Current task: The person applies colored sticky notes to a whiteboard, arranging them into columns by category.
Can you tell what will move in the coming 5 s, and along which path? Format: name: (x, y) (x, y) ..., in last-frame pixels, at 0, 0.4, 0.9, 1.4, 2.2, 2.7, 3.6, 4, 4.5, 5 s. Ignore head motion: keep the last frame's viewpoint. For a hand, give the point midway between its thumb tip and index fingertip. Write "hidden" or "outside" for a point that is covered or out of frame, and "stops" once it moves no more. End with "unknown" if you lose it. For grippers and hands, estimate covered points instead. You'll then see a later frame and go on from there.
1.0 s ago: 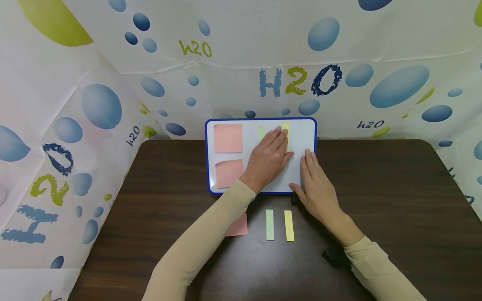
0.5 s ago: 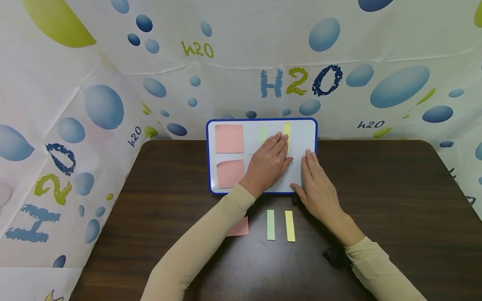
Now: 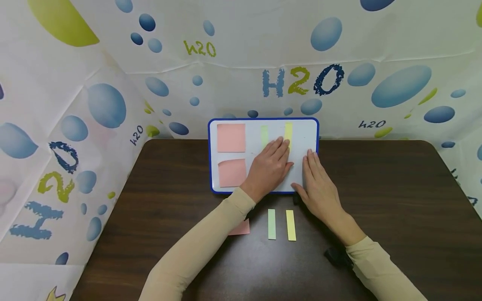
left hand: (285, 155) (284, 159) (284, 164) (285, 163) (289, 194) (284, 213) (282, 222) (286, 224) (287, 229) (286, 224)

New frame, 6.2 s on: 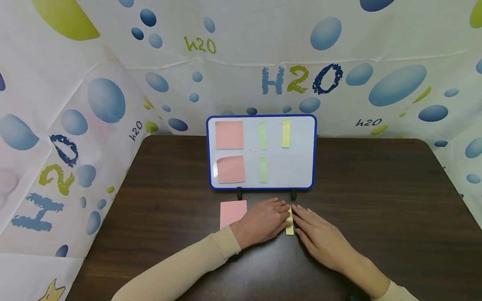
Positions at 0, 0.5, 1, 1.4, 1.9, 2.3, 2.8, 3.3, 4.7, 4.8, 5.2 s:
narrow yellow sticky note: (290, 218) (289, 216) (290, 215) (290, 217) (292, 217) (291, 214) (291, 211) (289, 208) (290, 194) (289, 189) (287, 176)
left hand: (285, 220) (284, 218) (283, 217) (282, 217) (283, 218) (284, 216) (284, 212) (284, 206) (283, 192) (282, 189) (279, 177)
right hand: (287, 222) (287, 223) (287, 232) (287, 229) (287, 231) (286, 230) (285, 229) (286, 229) (285, 227) (284, 224) (291, 198)

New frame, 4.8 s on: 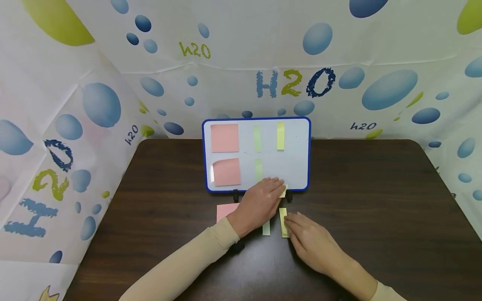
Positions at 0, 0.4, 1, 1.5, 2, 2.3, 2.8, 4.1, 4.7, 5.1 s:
narrow yellow sticky note: (284, 191) (282, 178) (283, 169) (283, 168) (283, 169) (283, 170) (284, 171) (282, 172) stops
left hand: (277, 191) (275, 180) (275, 169) (275, 167) (275, 167) (275, 168) (276, 169) (279, 177) (280, 180) (279, 184)
right hand: (280, 227) (287, 200) (293, 179) stops

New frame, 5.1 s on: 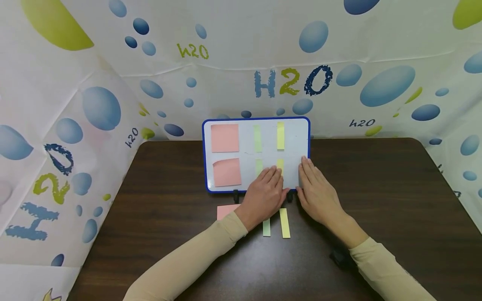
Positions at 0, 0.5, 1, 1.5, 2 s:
left hand: (279, 183) (279, 188) (278, 192) stops

